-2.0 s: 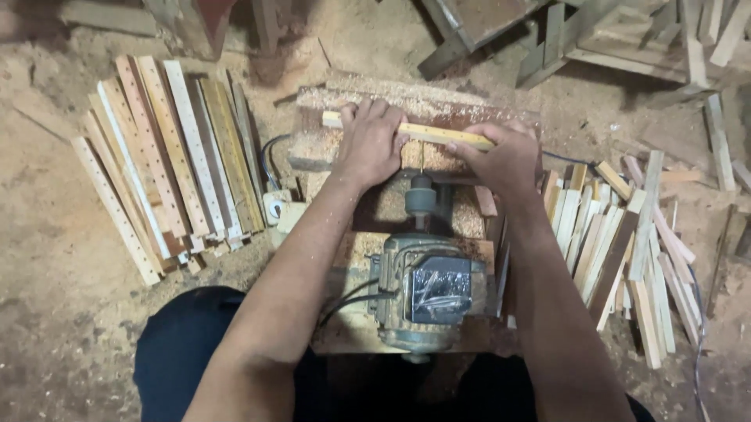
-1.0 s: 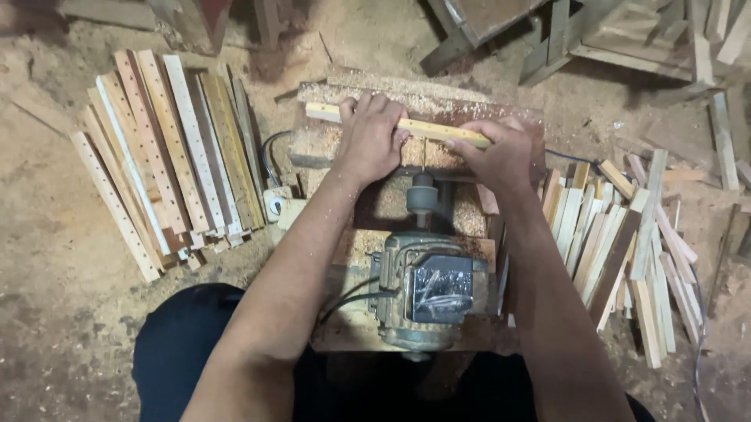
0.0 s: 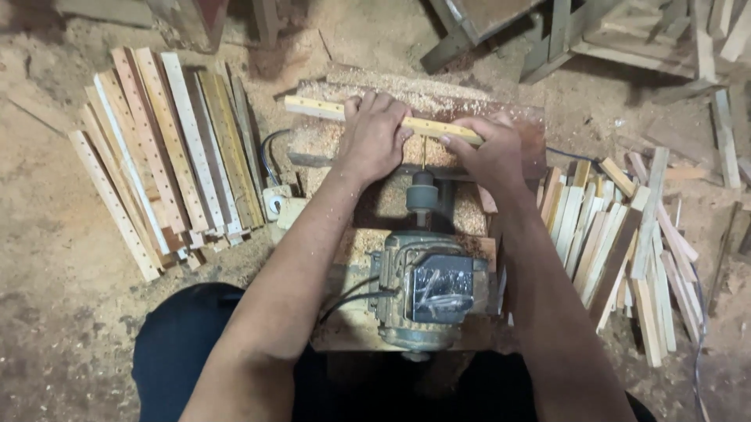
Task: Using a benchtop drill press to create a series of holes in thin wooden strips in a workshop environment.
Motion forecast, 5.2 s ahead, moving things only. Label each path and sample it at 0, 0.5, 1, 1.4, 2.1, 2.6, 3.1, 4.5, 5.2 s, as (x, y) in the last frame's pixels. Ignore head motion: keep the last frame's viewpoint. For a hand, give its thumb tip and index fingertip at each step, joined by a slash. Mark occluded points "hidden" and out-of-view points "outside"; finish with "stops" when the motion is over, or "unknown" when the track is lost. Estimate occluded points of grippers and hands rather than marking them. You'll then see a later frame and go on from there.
yellow wooden strip with holes: (393, 120) (390, 123) (375, 117) (372, 120) (355, 117) (346, 115) (337, 117) (238, 174) (149, 136)
left hand: (412, 132)/(407, 124) (411, 137)/(404, 131) (412, 133)/(405, 125) (411, 138)/(404, 130) (412, 135)/(407, 129) (406, 132)/(399, 125) (414, 137)/(407, 131) (228, 160)/(227, 173) (154, 147)/(151, 146)
right hand: (444, 142)/(451, 123) (447, 145)/(455, 130) (444, 142)/(452, 123) (445, 144)/(452, 128) (439, 140)/(444, 129) (442, 138)/(448, 123) (436, 141)/(440, 128) (237, 215)/(250, 218) (162, 168)/(170, 172)

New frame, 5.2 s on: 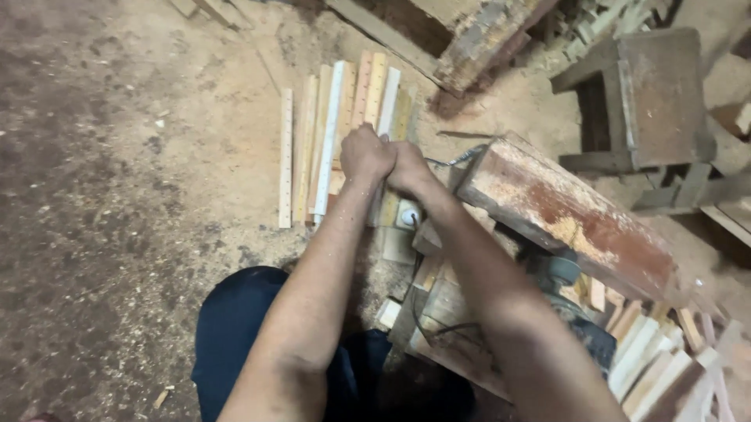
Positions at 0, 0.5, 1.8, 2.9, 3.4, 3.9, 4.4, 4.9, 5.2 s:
white wooden strip: hidden hidden (629, 385) (609, 234) (632, 247) (641, 257) (642, 259) (627, 250) (625, 250)
left hand: (385, 139)/(374, 135) (609, 221)/(603, 201) outside/(665, 407) (570, 213)/(570, 203) (568, 216)/(574, 203) (570, 220)/(573, 210) (570, 221)/(573, 213) (568, 220)/(571, 209) (570, 220)/(568, 210)
right hand: (374, 155)/(374, 160) (609, 239)/(604, 220) (636, 384)/(629, 391) (605, 233)/(616, 220) (599, 235)/(616, 225) (604, 238)/(622, 229) (604, 239)/(622, 232) (596, 232)/(616, 223) (592, 233)/(612, 225)

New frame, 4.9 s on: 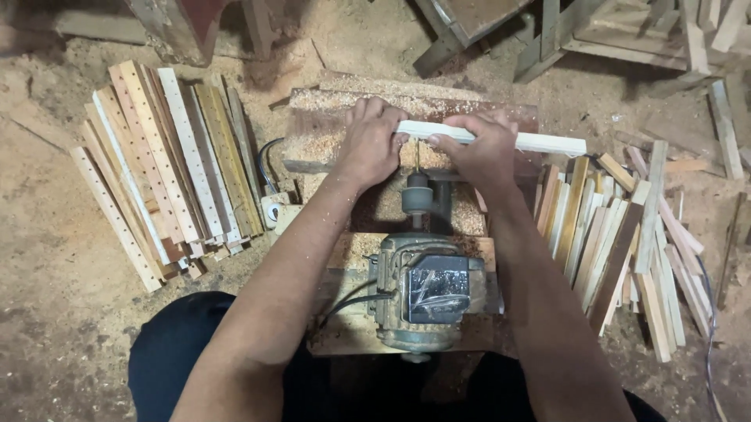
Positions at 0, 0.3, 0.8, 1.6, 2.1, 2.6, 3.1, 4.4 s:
white wooden strip: (487, 137) (485, 137) (467, 131) (464, 138) (449, 134) (446, 137) (435, 131) (424, 130)
left hand: (405, 139)/(404, 126) (406, 138)/(400, 129) (396, 134)/(390, 126) (395, 139)/(388, 133) (404, 137)/(396, 125) (403, 142)/(394, 130) (404, 136)/(396, 123) (401, 137)/(393, 124)
right hand: (429, 141)/(445, 119) (428, 142)/(444, 123) (441, 145)/(462, 112) (444, 144)/(458, 130) (426, 143)/(445, 125) (421, 144)/(439, 129) (443, 145)/(462, 126) (444, 146)/(462, 125)

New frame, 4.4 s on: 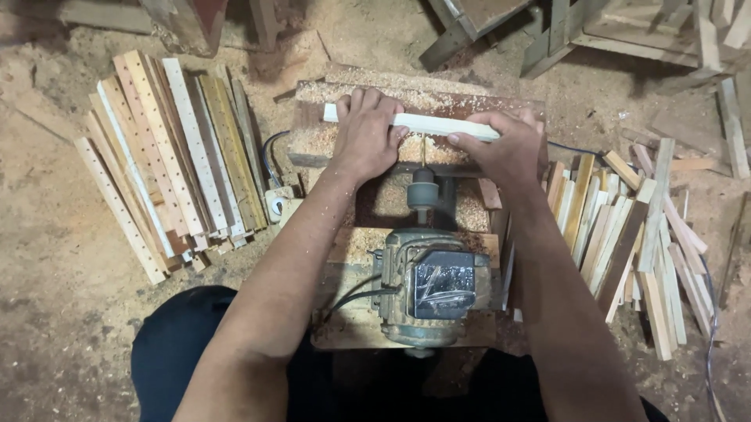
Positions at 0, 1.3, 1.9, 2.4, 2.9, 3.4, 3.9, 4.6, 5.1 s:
white wooden strip: (431, 124) (411, 125) (394, 117) (390, 121) (375, 117) (370, 118) (356, 114) (354, 118) (339, 113)
right hand: (450, 141)/(469, 120) (449, 135)/(461, 118) (442, 137)/(455, 115) (446, 139)/(455, 123) (441, 135)/(451, 117) (442, 138)/(451, 120) (441, 134)/(448, 115) (443, 141)/(449, 124) (437, 136)/(442, 115)

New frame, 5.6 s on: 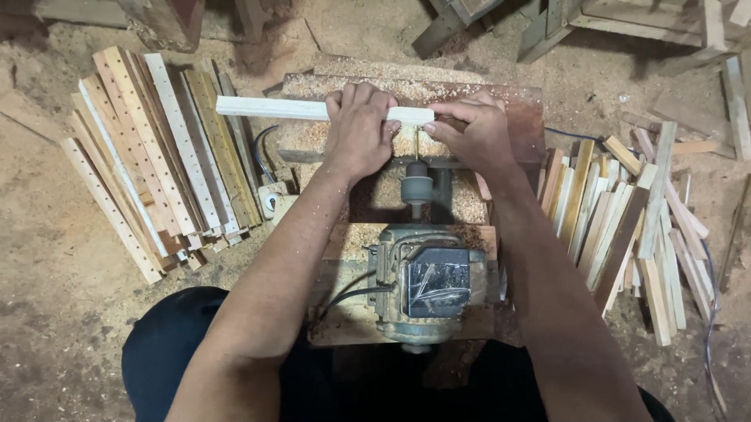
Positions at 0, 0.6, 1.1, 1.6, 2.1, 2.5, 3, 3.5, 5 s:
white wooden strip: (325, 111) (359, 103) (465, 115) (503, 122) (508, 122) (506, 124) (494, 125) (479, 122) (453, 124)
left hand: (399, 126)/(392, 115) (369, 119)/(359, 100) (387, 123)/(388, 118) (404, 127)/(409, 112) (407, 128)/(411, 118) (408, 124)/(411, 114) (406, 126)/(399, 121) stops
right hand: (428, 129)/(432, 109) (459, 123)/(455, 116) (436, 129)/(442, 110) (438, 130)/(454, 115) (447, 129)/(463, 116) (438, 130)/(454, 115) (427, 130)/(443, 117) (438, 128)/(455, 114) (436, 130)/(455, 116)

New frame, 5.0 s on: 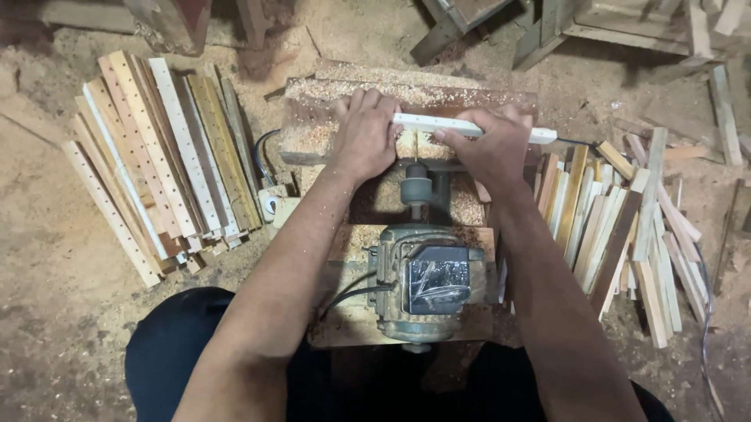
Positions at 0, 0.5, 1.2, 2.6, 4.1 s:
white wooden strip: (452, 127) (437, 124) (430, 122) (404, 118) (366, 112)

